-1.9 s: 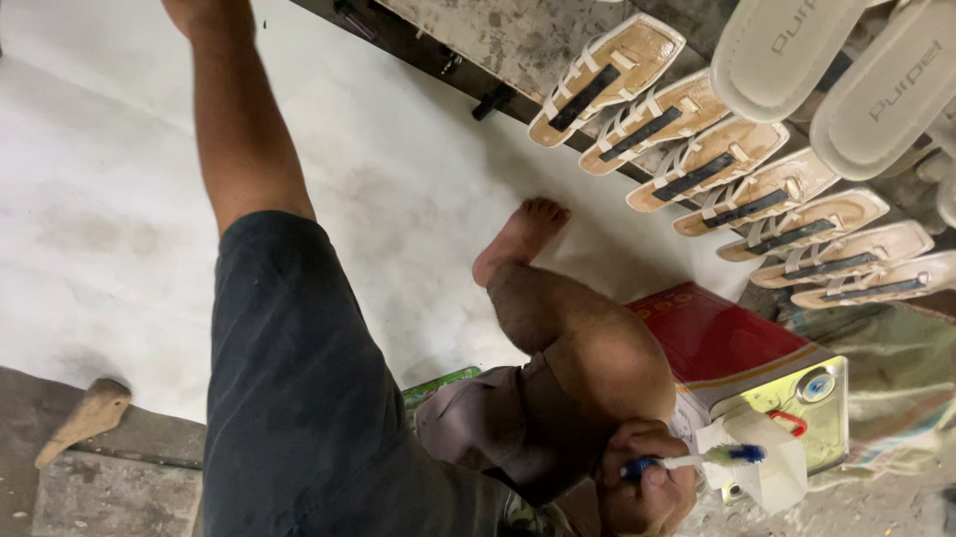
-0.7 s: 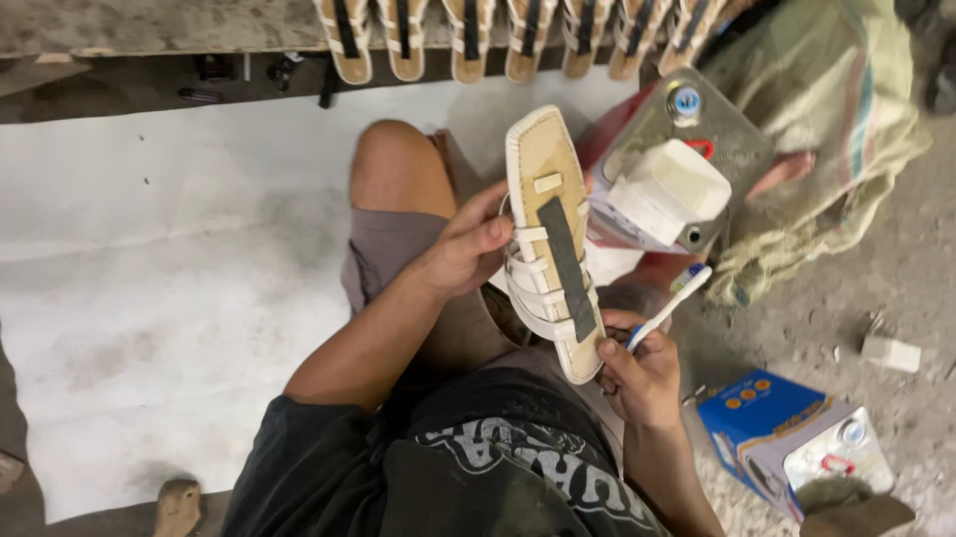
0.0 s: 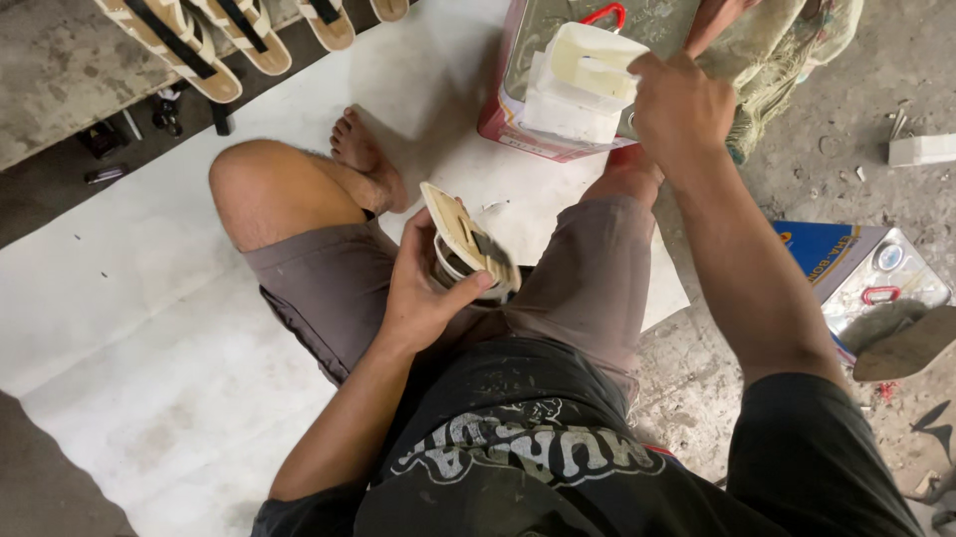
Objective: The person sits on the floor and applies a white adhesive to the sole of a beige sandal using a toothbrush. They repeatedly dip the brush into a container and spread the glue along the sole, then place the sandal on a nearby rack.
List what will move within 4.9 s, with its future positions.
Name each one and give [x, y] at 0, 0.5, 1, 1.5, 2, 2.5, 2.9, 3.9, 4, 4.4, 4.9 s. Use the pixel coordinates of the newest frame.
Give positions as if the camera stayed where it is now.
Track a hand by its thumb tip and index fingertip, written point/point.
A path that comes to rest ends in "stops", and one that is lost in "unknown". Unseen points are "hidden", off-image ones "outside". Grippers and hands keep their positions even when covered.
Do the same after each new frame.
blue and white toothbrush: [633, 70] [669, 146] [548, 246] [560, 274] [558, 297] [573, 276] [568, 287] [571, 258] [571, 261] [575, 272] [548, 252]
beige sandal with white straps: [471, 243] [452, 221] [488, 203] [486, 201] [477, 199] [491, 212] [508, 236] [509, 271] [506, 274] [497, 280] [494, 294]
left hand: [489, 277]/[450, 206] [492, 265]/[423, 188] [517, 280]/[492, 251] [517, 279]/[489, 255] [511, 272]/[483, 239] [518, 285]/[490, 224] [522, 296]/[486, 200] [494, 303]/[496, 184] [489, 294]/[495, 181] [472, 281]/[489, 172] [426, 246]/[493, 193]
right hand: [646, 86]/[640, 74] [678, 152]/[675, 139] [567, 255]/[560, 239] [570, 268]/[569, 257] [568, 292]/[565, 278] [576, 277]/[577, 266] [573, 284]/[575, 272] [574, 259]/[578, 246] [573, 263]/[577, 249] [576, 269]/[582, 262] [571, 244]/[568, 230]

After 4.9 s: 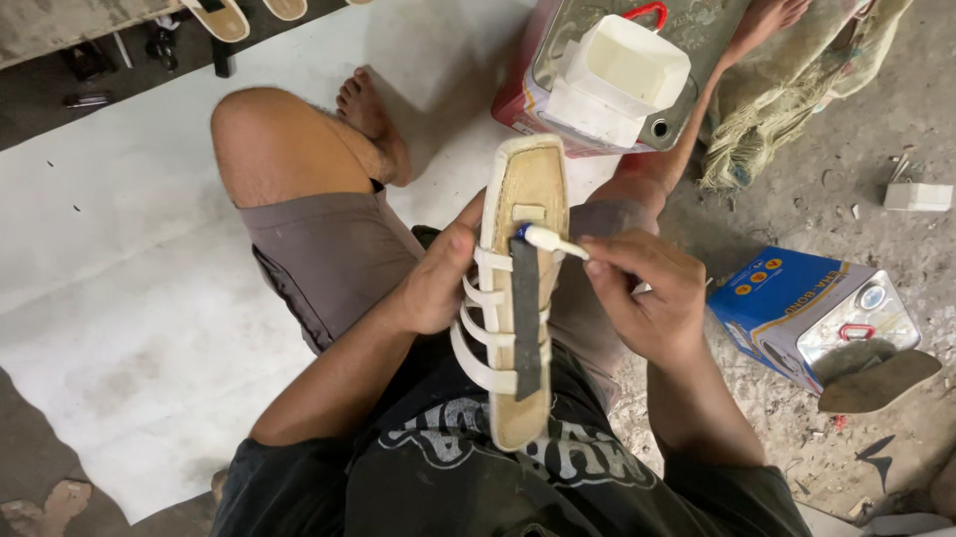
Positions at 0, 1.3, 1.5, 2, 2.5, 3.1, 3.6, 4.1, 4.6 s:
blue and white toothbrush: [580, 252] [586, 234] [588, 256] [588, 257] [599, 271] [561, 279] [598, 242] [633, 208] [587, 259]
beige sandal with white straps: [523, 291] [533, 273] [529, 271] [530, 275] [532, 279] [503, 264] [509, 318] [512, 242] [526, 238]
left hand: [462, 233]/[530, 183] [504, 230]/[507, 163] [499, 226]/[503, 156] [497, 231]/[503, 161] [498, 230]/[505, 165] [445, 187]/[481, 147] [486, 326]/[496, 220] [491, 239]/[472, 150] [517, 259]/[481, 147]
right hand: [605, 246]/[605, 231] [594, 241]/[595, 229] [599, 251]/[601, 242] [596, 255]/[599, 247] [611, 265]/[611, 257] [578, 279]/[573, 265] [681, 74]/[675, 65] [645, 208]/[640, 187] [595, 261]/[598, 250]

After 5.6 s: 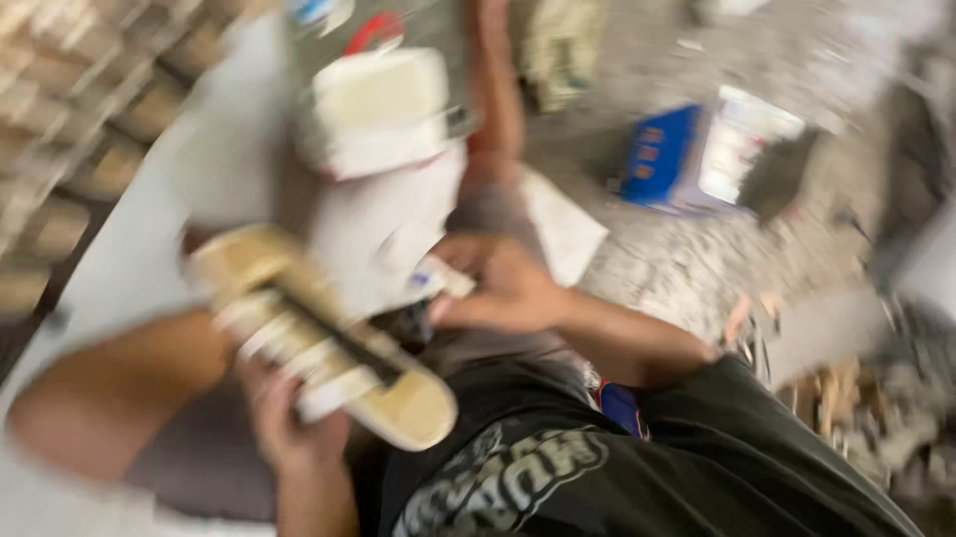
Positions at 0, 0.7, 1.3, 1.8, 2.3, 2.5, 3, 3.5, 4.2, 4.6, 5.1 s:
blue and white toothbrush: [445, 279] [447, 273] [415, 291] [419, 297] [429, 283] [425, 296] [424, 292] [462, 336] [406, 64] [442, 98] [400, 277]
beige sandal with white straps: [321, 339] [275, 242] [313, 255] [304, 263] [306, 268] [302, 269] [284, 276] [318, 236] [329, 258] [294, 277] [314, 275]
left hand: [289, 367]/[245, 296] [281, 352]/[314, 274] [333, 344]/[356, 313] [319, 329]/[350, 320] [325, 334]/[359, 332] [312, 330]/[347, 319] [298, 332]/[327, 319] [308, 312]/[351, 270] [368, 280]/[280, 245] [336, 298]/[273, 285] [366, 310]/[342, 338]
right hand: [438, 310]/[429, 277] [414, 330]/[397, 303] [425, 280]/[425, 277] [426, 288]/[429, 284] [441, 275]/[435, 271] [437, 291]/[435, 287] [439, 289]/[434, 284] [403, 293]/[426, 270] [421, 69]/[409, 54] [465, 91]/[454, 84] [419, 289]/[406, 279]

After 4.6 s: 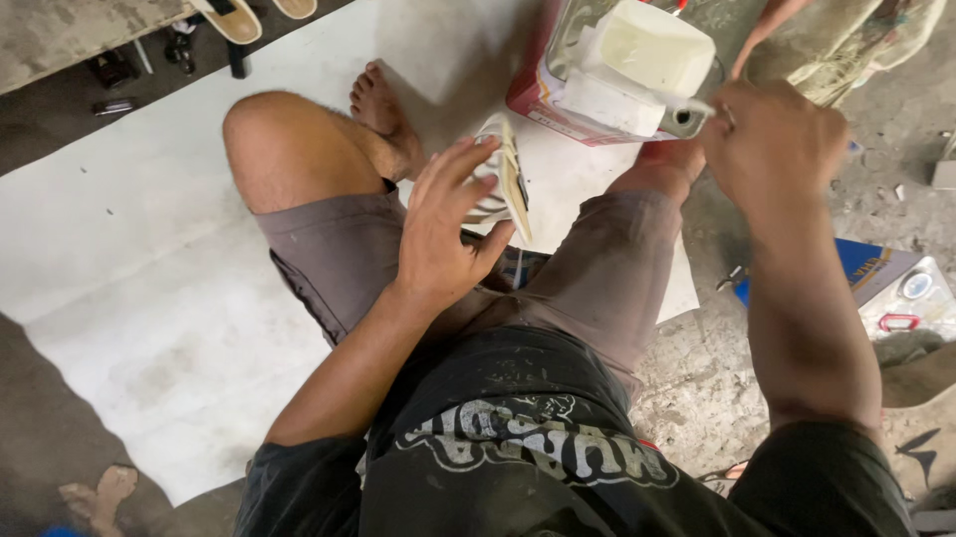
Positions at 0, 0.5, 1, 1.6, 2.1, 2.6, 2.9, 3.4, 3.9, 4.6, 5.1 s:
blue and white toothbrush: [696, 109] [585, 237] [589, 272] [598, 240] [631, 170] [620, 211] [628, 208] [623, 224] [618, 242] [671, 81] [700, 89]
beige sandal with white straps: [505, 182] [533, 189] [526, 191] [546, 231] [559, 267] [535, 276] [537, 275] [526, 265] [524, 254] [546, 282] [526, 241]
left hand: [516, 221]/[493, 178] [539, 246]/[533, 254] [534, 234]/[525, 220] [555, 279]/[542, 196] [554, 267]/[566, 168] [538, 247]/[541, 133] [539, 244]/[539, 127] [519, 234]/[511, 122] [522, 230]/[503, 125] [509, 202]/[531, 145] [489, 228]/[476, 162]
right hand: [724, 115]/[717, 103] [593, 257]/[590, 241] [596, 273]/[599, 264] [607, 248]/[612, 233] [647, 188]/[655, 176] [632, 211]/[639, 205] [635, 210]/[645, 204] [637, 218]/[644, 214] [626, 231]/[636, 228] [691, 105]/[687, 92] [722, 95]/[710, 83]

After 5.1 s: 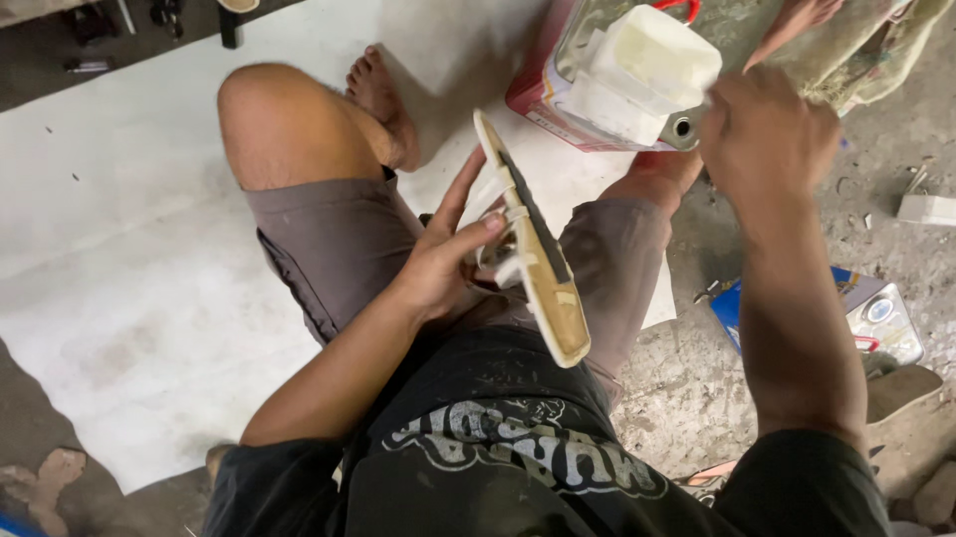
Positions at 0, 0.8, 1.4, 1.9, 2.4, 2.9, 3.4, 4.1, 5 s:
blue and white toothbrush: [702, 103] [611, 268] [609, 258] [597, 290] [647, 175] [683, 55] outside [421, 62] [425, 53]
beige sandal with white straps: [529, 239] [532, 227] [538, 231] [518, 216] [551, 236] [509, 189] [364, 147] outside outside
left hand: [495, 223]/[481, 157] [533, 251]/[488, 134] [540, 264]/[499, 145] [523, 246]/[465, 131] [505, 252]/[492, 146] [497, 234]/[455, 146] [355, 178]/[250, 76] [178, 1]/[93, 5] [198, 6]/[96, 8]
right hand: [722, 110]/[711, 98] [623, 262]/[621, 254] [621, 258]/[621, 250] [606, 286]/[608, 278] [617, 212]/[608, 206] [668, 118]/[640, 144] [463, 55]/[476, 65] [382, 103]/[418, 95] [396, 102]/[414, 92]

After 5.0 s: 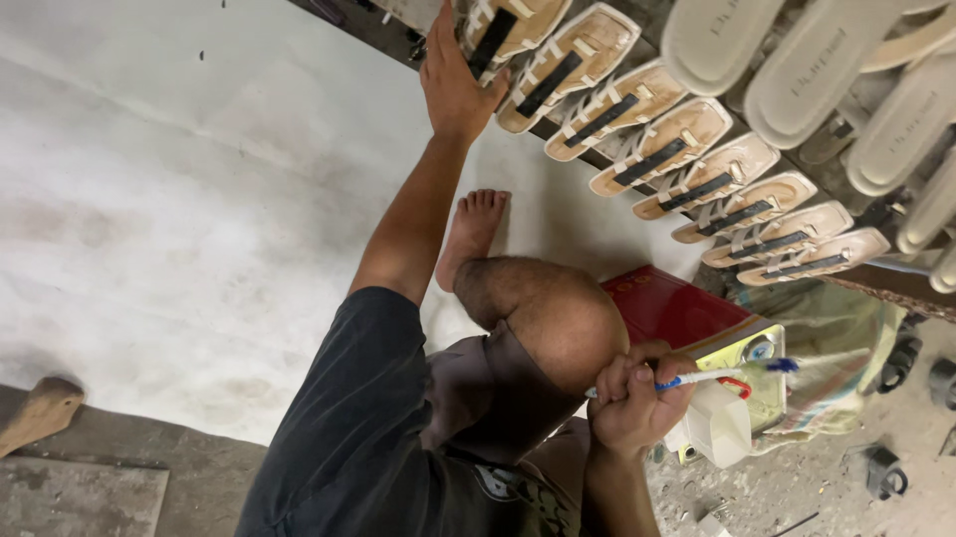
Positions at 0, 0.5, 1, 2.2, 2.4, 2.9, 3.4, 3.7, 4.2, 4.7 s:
blue and white toothbrush: [699, 376] [712, 382] [726, 339] outside outside [689, 510] [757, 443] [749, 511] outside outside
beige sandal with white straps: [505, 30] [528, 24] stops
beige sandal with white straps: hidden hidden outside outside outside [645, 505] [653, 504] [690, 505] [713, 534] [715, 534]
right hand: [645, 366]/[661, 372] [669, 384]/[679, 387] [659, 339]/[677, 346] outside outside [673, 527]/[683, 520] [755, 465]/[754, 448] [759, 531]/[756, 521] outside outside

